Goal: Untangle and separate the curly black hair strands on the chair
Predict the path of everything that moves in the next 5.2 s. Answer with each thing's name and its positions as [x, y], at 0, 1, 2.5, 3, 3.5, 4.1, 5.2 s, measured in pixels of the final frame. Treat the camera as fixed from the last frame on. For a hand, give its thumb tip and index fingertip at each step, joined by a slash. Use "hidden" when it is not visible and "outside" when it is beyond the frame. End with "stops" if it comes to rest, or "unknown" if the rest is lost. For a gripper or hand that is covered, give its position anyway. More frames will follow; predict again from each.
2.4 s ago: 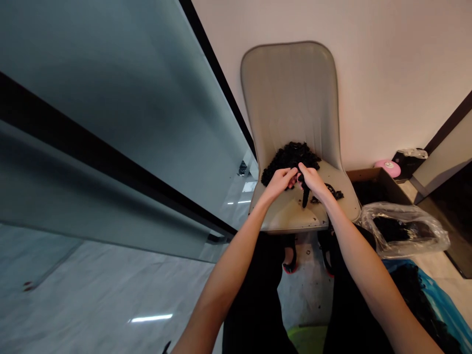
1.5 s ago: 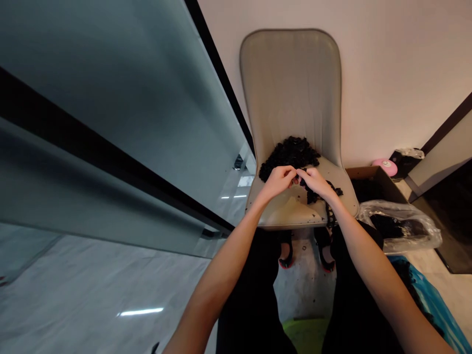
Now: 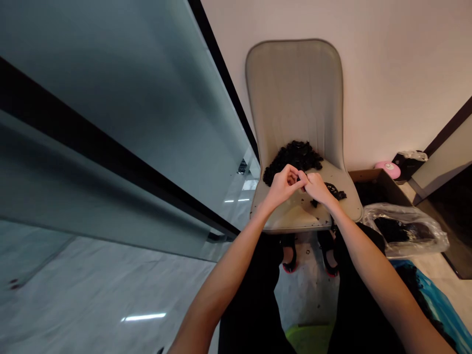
black plastic link chain: [302, 182] [301, 185] [308, 189] [306, 188] [304, 187] [302, 194] [306, 187]
left hand: [305, 180]/[300, 177] [279, 170]/[279, 171] [308, 186]/[306, 183] [298, 171]/[297, 174] [301, 173]/[299, 173] [301, 176]/[298, 186] [299, 172]/[295, 179]
right hand: [297, 169]/[303, 191] [299, 167]/[297, 188] [303, 164]/[300, 175] unknown

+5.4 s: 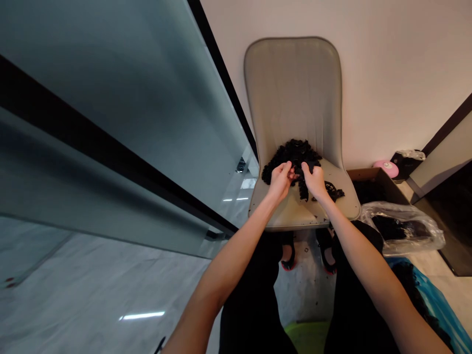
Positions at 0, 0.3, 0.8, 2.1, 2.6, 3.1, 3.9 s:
left hand: [293, 160]/[291, 171] [302, 168]/[299, 170] [304, 179]/[300, 183] [283, 171]/[284, 173] [298, 172]/[301, 177] [302, 173]/[298, 173] [301, 171]/[300, 181]
right hand: [302, 160]/[304, 174] [304, 160]/[301, 174] [297, 171]/[308, 185] [304, 170]/[298, 176] [302, 165]/[299, 172] [301, 162]/[302, 178] [295, 167]/[298, 185]

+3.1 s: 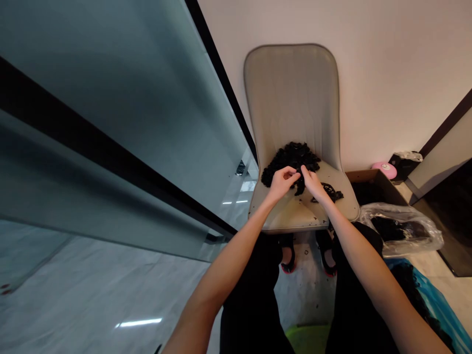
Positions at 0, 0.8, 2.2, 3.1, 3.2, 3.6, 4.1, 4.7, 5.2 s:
black plastic link chain: [300, 183] [301, 191] [304, 190] [303, 190] [306, 189] [311, 187] [321, 170] [303, 182] [300, 182]
left hand: [301, 175]/[297, 176] [301, 174]/[299, 183] [297, 178]/[296, 185] [298, 177]/[301, 174] [300, 177]/[302, 175] [306, 179]/[301, 182] [283, 166]/[283, 169] [281, 171]/[283, 170] [283, 173]/[285, 173]
right hand: [300, 165]/[301, 180] [295, 169]/[297, 187] [294, 170]/[298, 186] [302, 164]/[297, 180] [300, 165]/[300, 181] [299, 171]/[305, 184] [307, 163]/[309, 178] [301, 176]/[297, 175] [299, 174]/[296, 172]

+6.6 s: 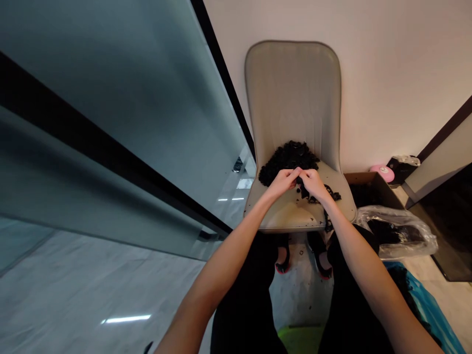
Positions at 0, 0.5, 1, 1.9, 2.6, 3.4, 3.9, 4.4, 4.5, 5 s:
black plastic link chain: [302, 187] [302, 183] [301, 181] [304, 183] [300, 186] [300, 189] [296, 186] [311, 171] [311, 172] [298, 179]
left hand: [303, 168]/[297, 182] [301, 163]/[294, 177] [301, 164]/[295, 176] [301, 172]/[298, 174] [301, 177]/[300, 174] [299, 180]/[296, 190] [288, 170]/[288, 179] [279, 159]/[282, 168] [282, 160]/[285, 169] [292, 169]/[294, 170]
right hand: [295, 167]/[299, 184] [301, 161]/[299, 176] [303, 161]/[300, 176] [304, 162]/[303, 179] [298, 166]/[296, 182] [297, 171]/[302, 189] [297, 168]/[298, 185] [310, 163]/[306, 180] [308, 163]/[304, 181] [301, 172]/[298, 179]

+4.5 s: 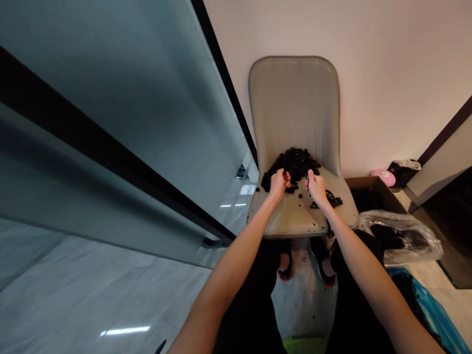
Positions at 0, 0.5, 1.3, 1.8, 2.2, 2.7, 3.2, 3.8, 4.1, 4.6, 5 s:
black plastic link chain: [311, 177] [298, 184] [303, 185] [302, 185] [301, 188] [301, 193] [300, 184] [305, 186] [304, 191] [306, 182] [306, 186]
left hand: [283, 166]/[286, 174] [292, 174]/[294, 175] [278, 177]/[279, 178] [299, 181]/[297, 186] [299, 181]/[296, 187] [303, 180]/[298, 190] [297, 181]/[299, 179] [301, 181]/[300, 175] [304, 182]/[299, 181] [272, 169]/[272, 173] [273, 174]/[274, 173]
right hand: [308, 168]/[304, 186] [301, 177]/[298, 184] [302, 188]/[299, 188] [302, 179]/[298, 180] [298, 174]/[300, 187] [297, 174]/[299, 191] [301, 173]/[302, 187] [303, 166]/[302, 182] [299, 172]/[304, 185] [301, 171]/[305, 187] [304, 179]/[300, 187]

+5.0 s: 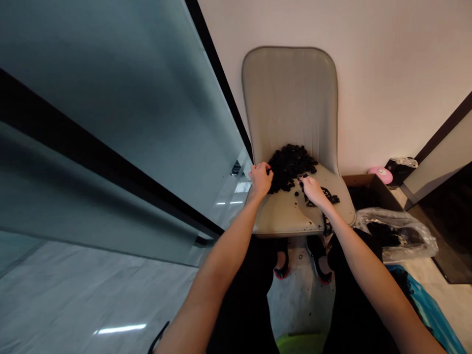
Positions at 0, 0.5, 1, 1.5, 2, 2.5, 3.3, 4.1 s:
left hand: [271, 172]/[271, 170] [291, 176]/[294, 181] [301, 183]/[298, 188] [302, 184]/[291, 194] [305, 182]/[294, 191] [303, 168]/[303, 174] [305, 177]/[301, 182] [281, 169]/[282, 172]
right hand: [302, 177]/[298, 185] [297, 176]/[298, 177] [301, 174]/[304, 185] [297, 176]/[298, 191] [297, 174]/[304, 189] [312, 162]/[307, 178] [302, 169]/[303, 185] unknown

